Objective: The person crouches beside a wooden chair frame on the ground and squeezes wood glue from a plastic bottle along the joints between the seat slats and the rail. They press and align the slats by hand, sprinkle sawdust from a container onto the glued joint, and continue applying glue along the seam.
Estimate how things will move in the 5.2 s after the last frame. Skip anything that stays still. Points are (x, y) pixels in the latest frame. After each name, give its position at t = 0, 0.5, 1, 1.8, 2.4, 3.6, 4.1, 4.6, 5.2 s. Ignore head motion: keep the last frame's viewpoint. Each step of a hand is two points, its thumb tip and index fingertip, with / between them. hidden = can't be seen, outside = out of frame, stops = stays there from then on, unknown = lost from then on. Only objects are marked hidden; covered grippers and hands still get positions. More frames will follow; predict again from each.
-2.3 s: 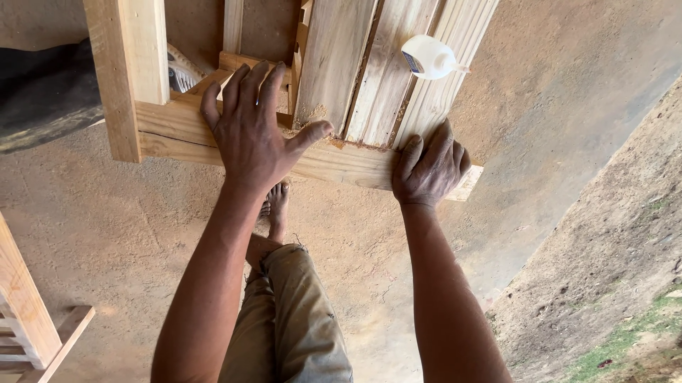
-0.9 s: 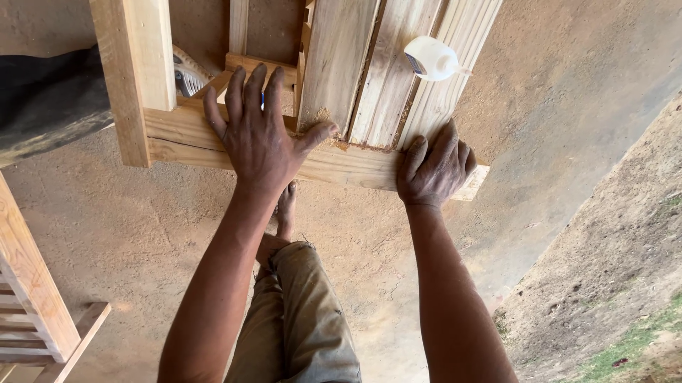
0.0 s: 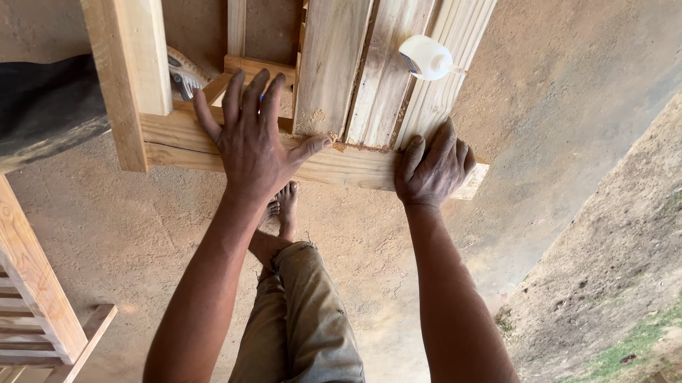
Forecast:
left hand: (330, 141)/(276, 79) (334, 134)/(270, 72) (336, 145)/(282, 77) (346, 141)/(283, 72) (201, 90)/(210, 97) (302, 154)/(246, 97) (391, 195)/(360, 152) (216, 108)/(189, 100) (220, 75)/(146, 23)
right hand: (418, 137)/(447, 116) (417, 137)/(448, 117) (419, 137)/(449, 117) (421, 136)/(452, 117) (420, 136)/(449, 116) (428, 134)/(457, 116) (439, 131)/(465, 114) (438, 129)/(468, 112) (440, 129)/(469, 110)

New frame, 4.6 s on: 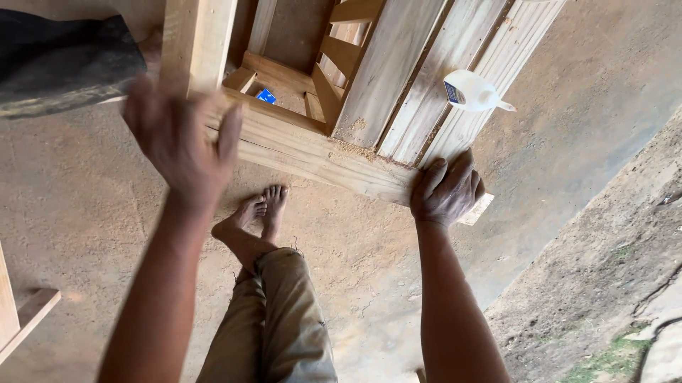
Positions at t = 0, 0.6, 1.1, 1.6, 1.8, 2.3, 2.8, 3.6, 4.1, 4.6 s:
left hand: (245, 101)/(221, 87) (248, 70)/(191, 5) (241, 74)/(187, 14) (248, 76)/(196, 14) (241, 73)/(185, 10) (231, 78)/(178, 17) (248, 81)/(194, 22) (212, 80)/(177, 21) stops
right hand: (441, 159)/(467, 148) (442, 159)/(469, 146) (431, 163)/(471, 146) (337, 190)/(353, 167) (266, 200)/(284, 168) (293, 189)/(327, 159) (384, 205)/(424, 194) (195, 243)/(200, 209) (239, 230)/(244, 182) (374, 204)/(402, 193)

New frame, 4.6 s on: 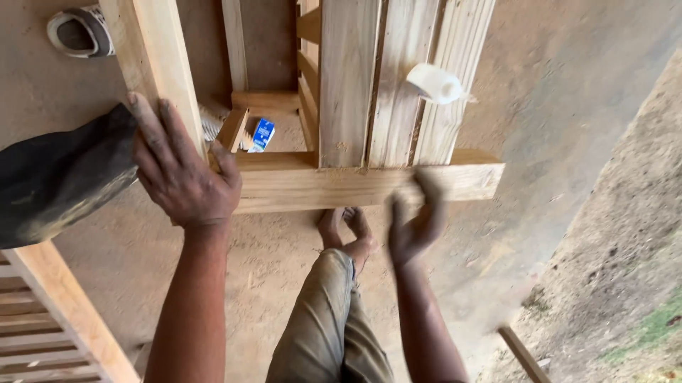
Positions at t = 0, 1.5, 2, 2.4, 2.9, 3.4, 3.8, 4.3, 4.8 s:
white plastic glue bottle: (435, 84) (404, 200) (403, 201) (398, 201) (399, 202) (397, 201) (396, 201) (395, 202) (390, 200)
left hand: (206, 141)/(160, 104) (211, 144)/(170, 106) (215, 142)/(170, 106) (218, 144)/(174, 108) (222, 146)/(177, 111) (225, 145)/(178, 108) stops
right hand: (392, 199)/(415, 180) (411, 202)/(423, 187) (415, 202)/(427, 188) (413, 202)/(424, 187) (417, 203)/(427, 190) (416, 202)/(426, 189) (417, 201)/(426, 189) (416, 201)/(426, 190) (411, 200)/(422, 187)

